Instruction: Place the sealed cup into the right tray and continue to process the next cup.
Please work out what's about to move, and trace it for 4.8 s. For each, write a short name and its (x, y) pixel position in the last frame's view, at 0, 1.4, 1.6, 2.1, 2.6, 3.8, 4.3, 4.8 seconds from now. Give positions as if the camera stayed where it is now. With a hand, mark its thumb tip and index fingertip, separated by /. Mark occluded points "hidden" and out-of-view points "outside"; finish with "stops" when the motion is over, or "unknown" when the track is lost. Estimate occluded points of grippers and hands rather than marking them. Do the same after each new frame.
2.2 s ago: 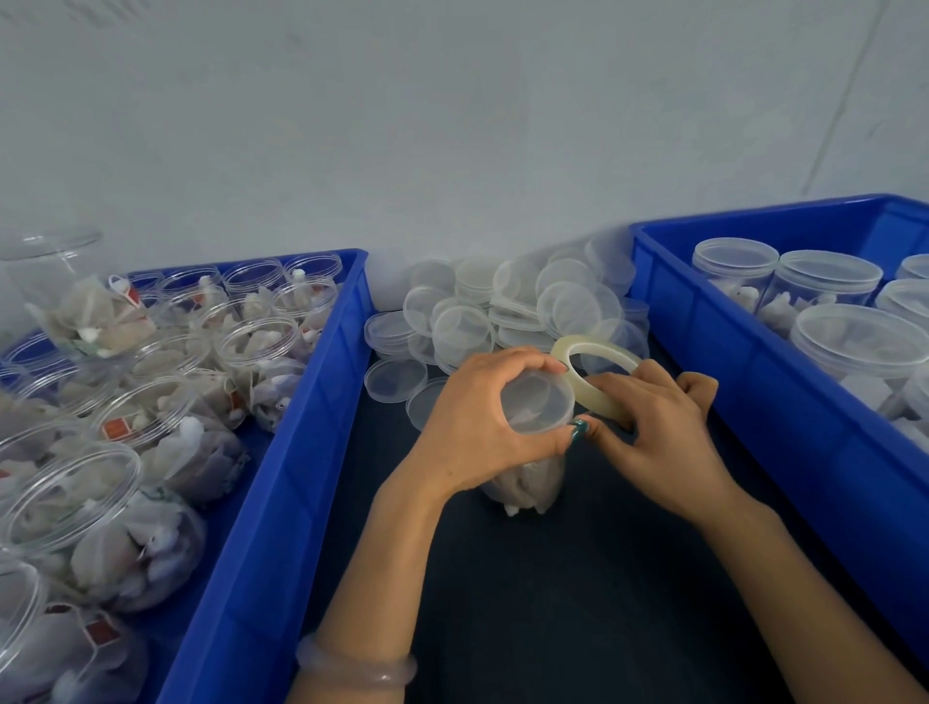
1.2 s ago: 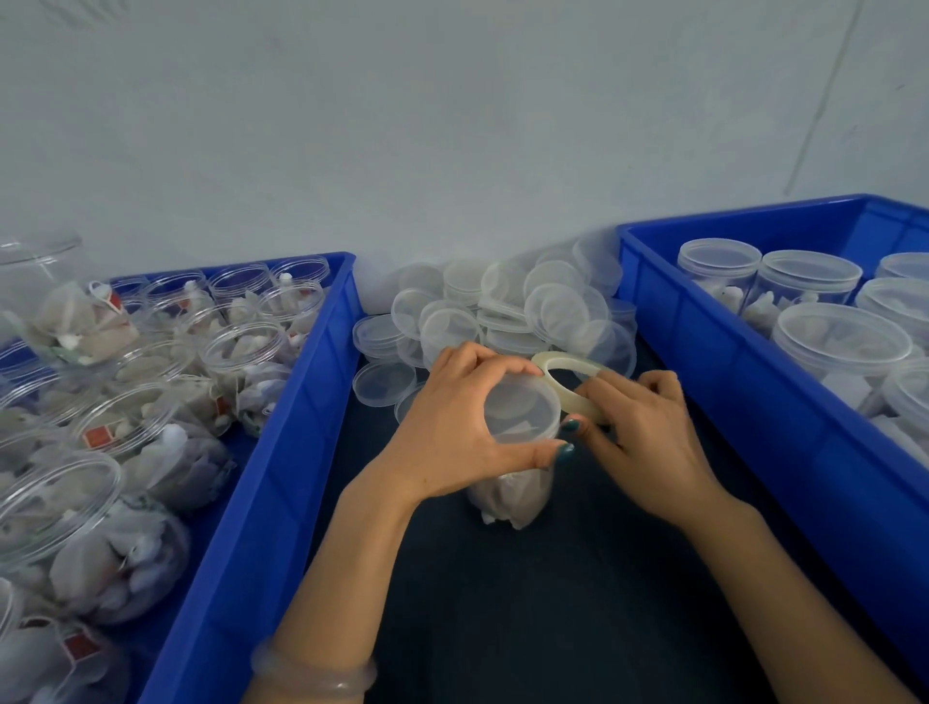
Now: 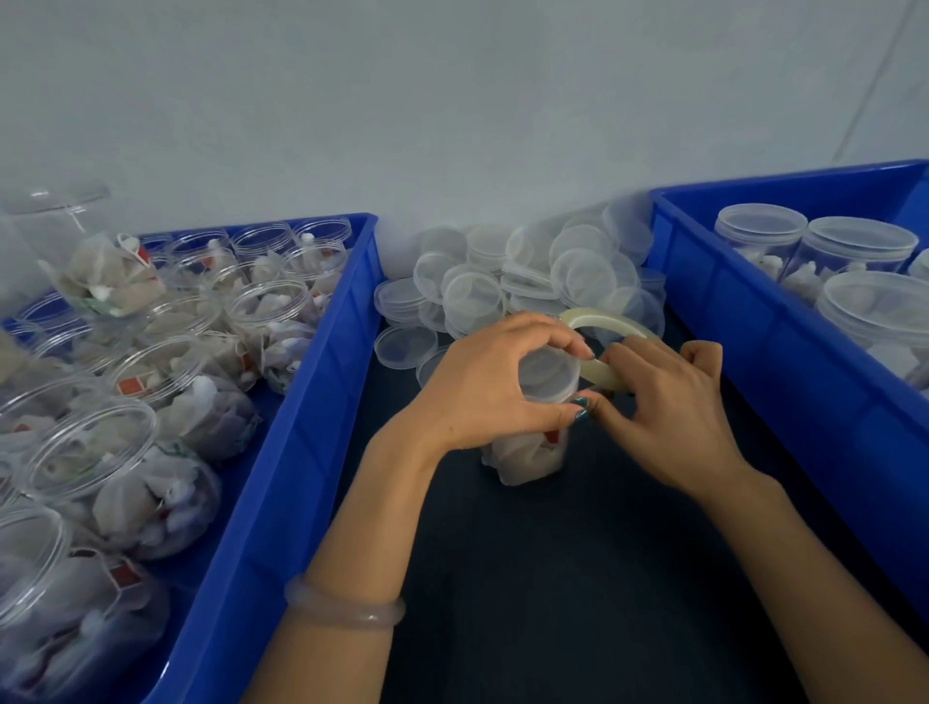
clear jar of tea bags: (533, 421) (539, 413) (535, 414) (534, 415) (534, 414) (537, 419) (548, 435) (557, 434)
roll of clear tape: (610, 348) (606, 342) (604, 341) (611, 338) (603, 341) (604, 337) (617, 251) (633, 386)
left hand: (584, 411)/(589, 346) (627, 401)/(558, 297) (616, 383)/(560, 300) (580, 395)/(563, 336) (608, 393)/(546, 328) (587, 379)/(557, 332) (606, 404)/(576, 354) (614, 387)/(591, 367)
right hand: (578, 385)/(613, 397) (587, 385)/(582, 371) (604, 381)/(576, 379) (596, 369)/(606, 376) (608, 380)/(592, 364) (606, 352)/(604, 382) (623, 262)/(628, 295) (609, 407)/(604, 429)

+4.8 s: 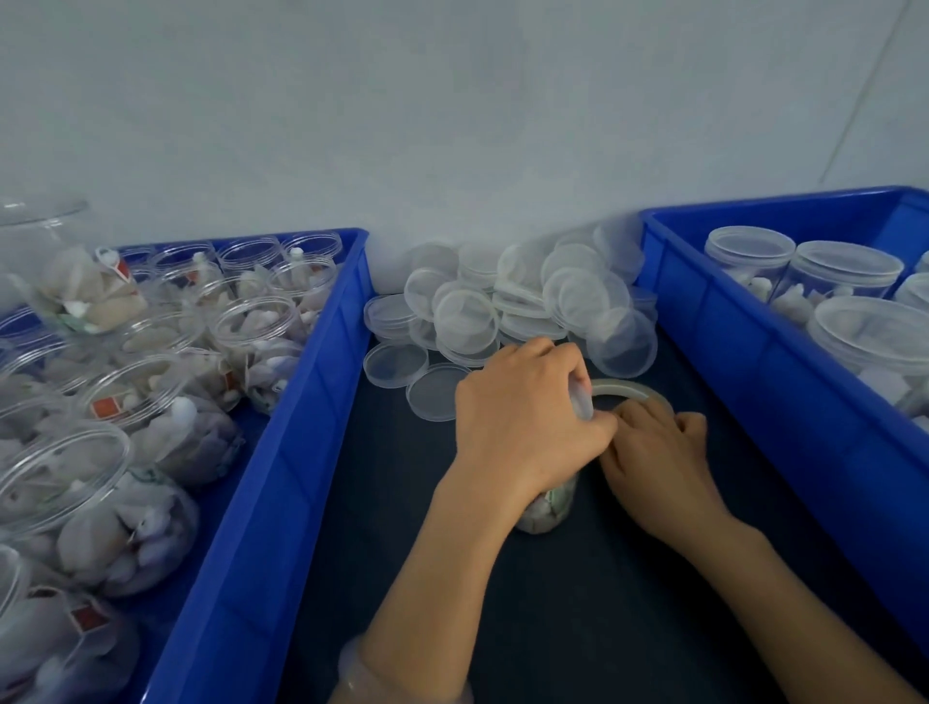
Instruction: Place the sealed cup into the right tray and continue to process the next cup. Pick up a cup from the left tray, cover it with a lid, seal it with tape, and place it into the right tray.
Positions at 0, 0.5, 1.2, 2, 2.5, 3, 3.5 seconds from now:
clear jar of tea bags: (552, 462) (541, 449) hidden hidden hidden (894, 287) (899, 273)
roll of clear tape: (627, 409) (611, 422) stops
left hand: (610, 413)/(586, 392) (502, 371)/(522, 368) unknown
right hand: (603, 430)/(598, 453) (538, 447)/(554, 361) unknown

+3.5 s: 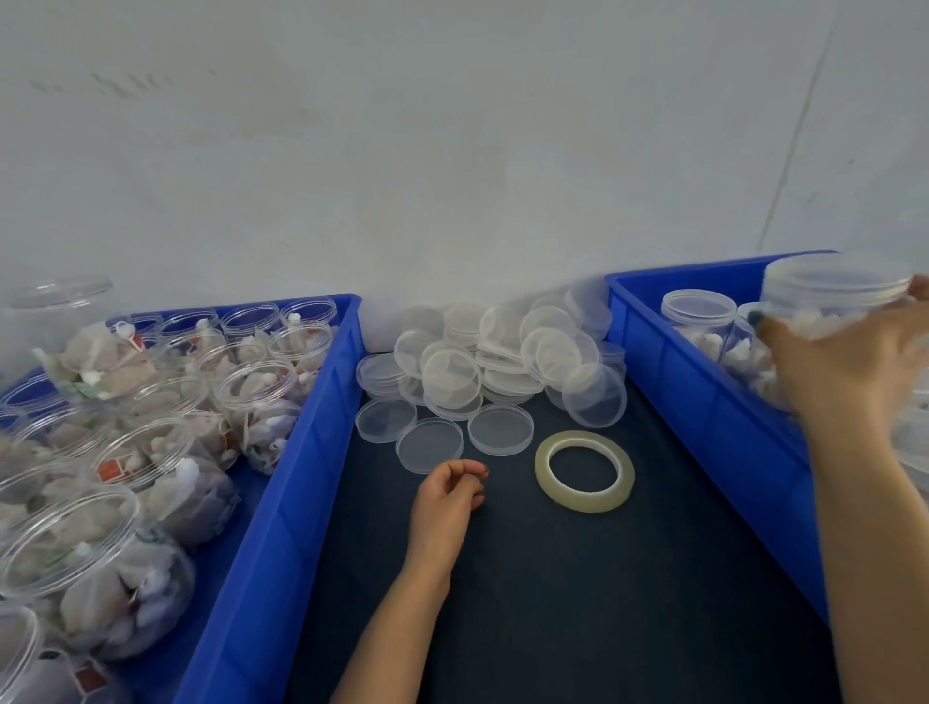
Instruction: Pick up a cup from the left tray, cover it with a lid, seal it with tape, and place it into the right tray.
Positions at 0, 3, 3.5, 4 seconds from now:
clear jar of tea bags: (820, 331) (764, 382) stops

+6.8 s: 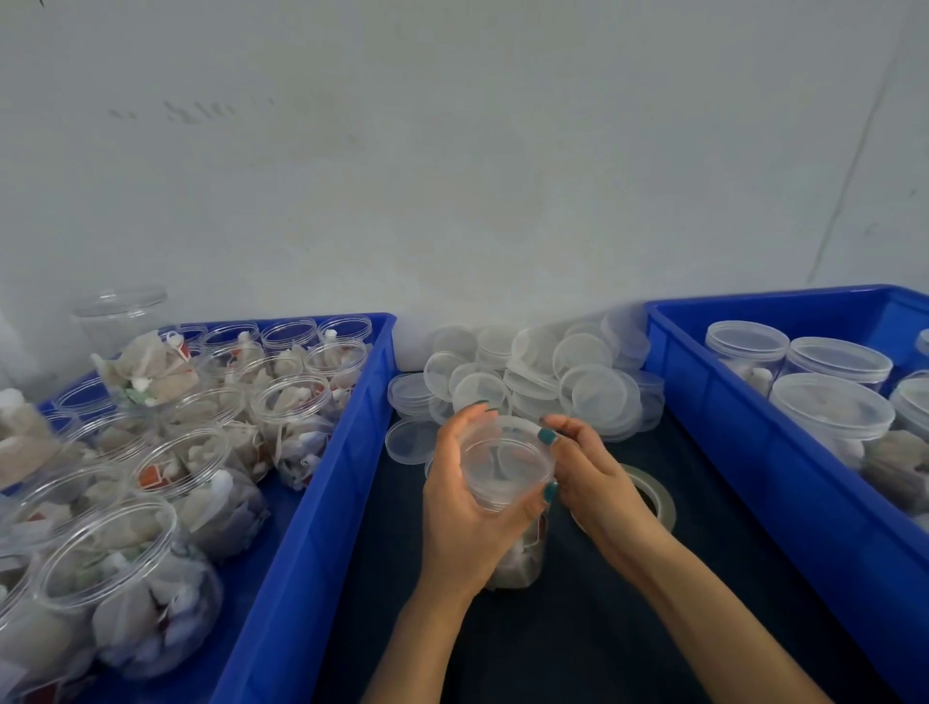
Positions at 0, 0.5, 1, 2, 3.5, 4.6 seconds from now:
roll of clear tape: (627, 504) (627, 504) (627, 504) (627, 504) (617, 504) (581, 440)
clear jar of tea bags: (509, 515) (511, 514) (510, 497) (505, 483) (501, 496) (514, 498)
translucent plastic lid: (507, 463) (510, 463) (500, 457) (472, 445) (486, 452) (509, 451)
left hand: (558, 476)/(489, 399) (560, 483)/(495, 427) (557, 475)/(483, 437) (504, 453)/(474, 441) (539, 481)/(467, 402) (540, 468)/(533, 459)
right hand: (542, 431)/(528, 416) (548, 506)/(525, 494) (479, 551)/(508, 447) (480, 536)/(525, 438) (587, 563)/(588, 471) (580, 496)/(564, 463)

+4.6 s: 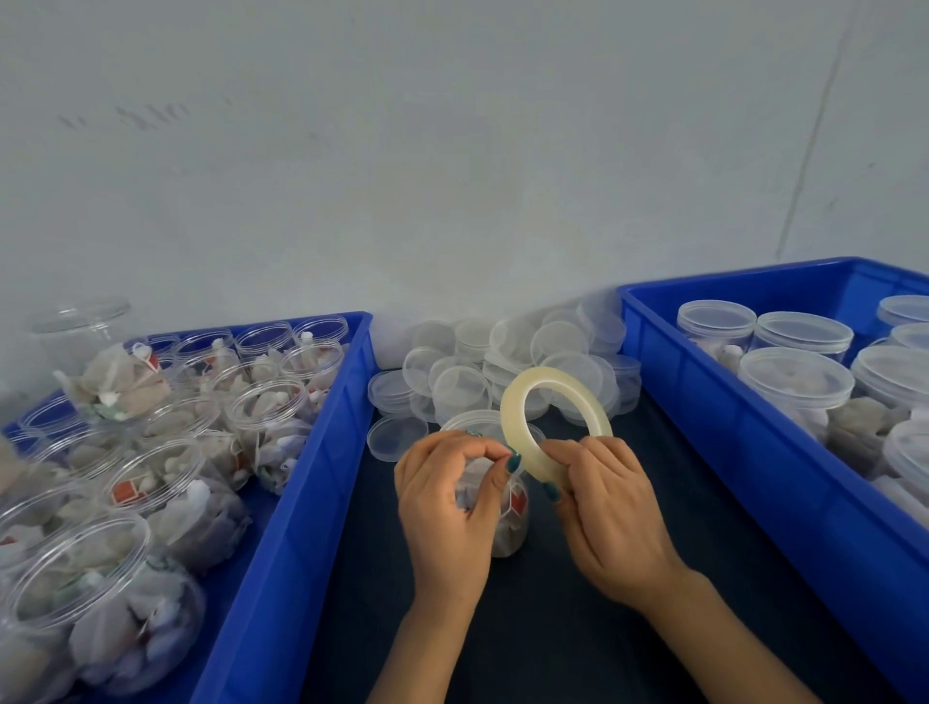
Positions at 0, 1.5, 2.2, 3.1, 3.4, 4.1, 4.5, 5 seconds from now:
roll of clear tape: (556, 427) (600, 419) (587, 415) (581, 415) (584, 409) (575, 419) (591, 421) (570, 436)
clear jar of tea bags: (489, 488) (489, 488) (489, 488) (495, 489) (502, 490) (504, 497) (500, 497) (502, 508)
translucent plastic lid: (480, 435) (480, 435) (480, 435) (493, 443) (497, 443) (502, 445) (497, 447) (502, 457)
left hand: (513, 456)/(506, 448) (438, 523)/(428, 530) (445, 473)/(434, 459) (535, 422)/(505, 394) (565, 465)/(502, 390) (566, 463)/(494, 399) (539, 478)/(501, 385) (577, 486)/(531, 426)
right hand: (555, 481)/(538, 450) (569, 458)/(606, 459) (553, 444)/(580, 450) (562, 439)/(571, 447) (581, 445)/(573, 449) (570, 459)/(557, 457) (569, 461)/(589, 458) (556, 484)/(551, 456)

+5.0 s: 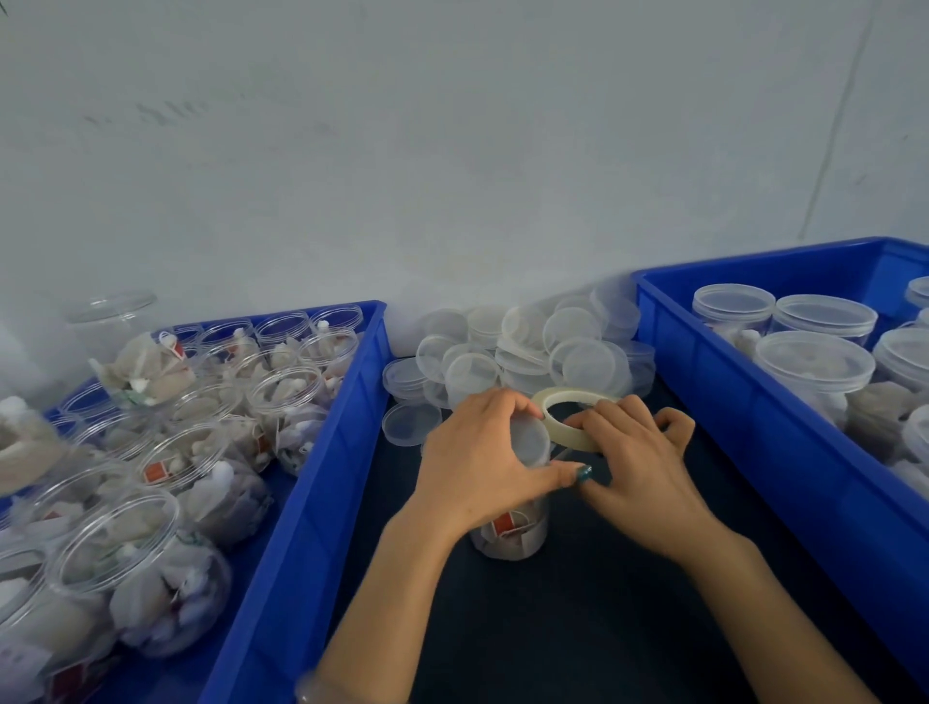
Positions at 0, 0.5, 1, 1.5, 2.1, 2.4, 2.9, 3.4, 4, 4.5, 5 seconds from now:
roll of clear tape: (579, 420) (585, 410) (580, 420) (589, 412) (590, 407) (591, 407) (592, 393) (587, 382) (613, 444) (609, 472) (609, 472)
clear jar of tea bags: (511, 489) (512, 490) (508, 480) (522, 488) (517, 495) (522, 496) (519, 495) (519, 487) (526, 492) (523, 484) (715, 380)
translucent plastic lid: (511, 440) (514, 441) (510, 433) (521, 438) (515, 440) (525, 443) (521, 439) (520, 432) (530, 435) (521, 445) (765, 335)
left hand: (585, 469)/(541, 411) (557, 473)/(551, 401) (555, 455)/(501, 402) (530, 489)/(537, 401) (553, 485)/(552, 405) (589, 472)/(552, 418) (569, 460)/(547, 413) (572, 450)/(542, 403) (579, 436)/(562, 435) (491, 407)/(514, 408) (494, 466)/(512, 457)
right hand: (566, 468)/(561, 440) (585, 455)/(585, 449) (583, 440)/(582, 454) (561, 445)/(595, 449) (568, 444)/(588, 452) (580, 438)/(582, 442) (579, 411)/(579, 419) (567, 393)/(571, 415) (589, 458)/(590, 479) (508, 502)/(543, 408) (713, 372)/(826, 326)

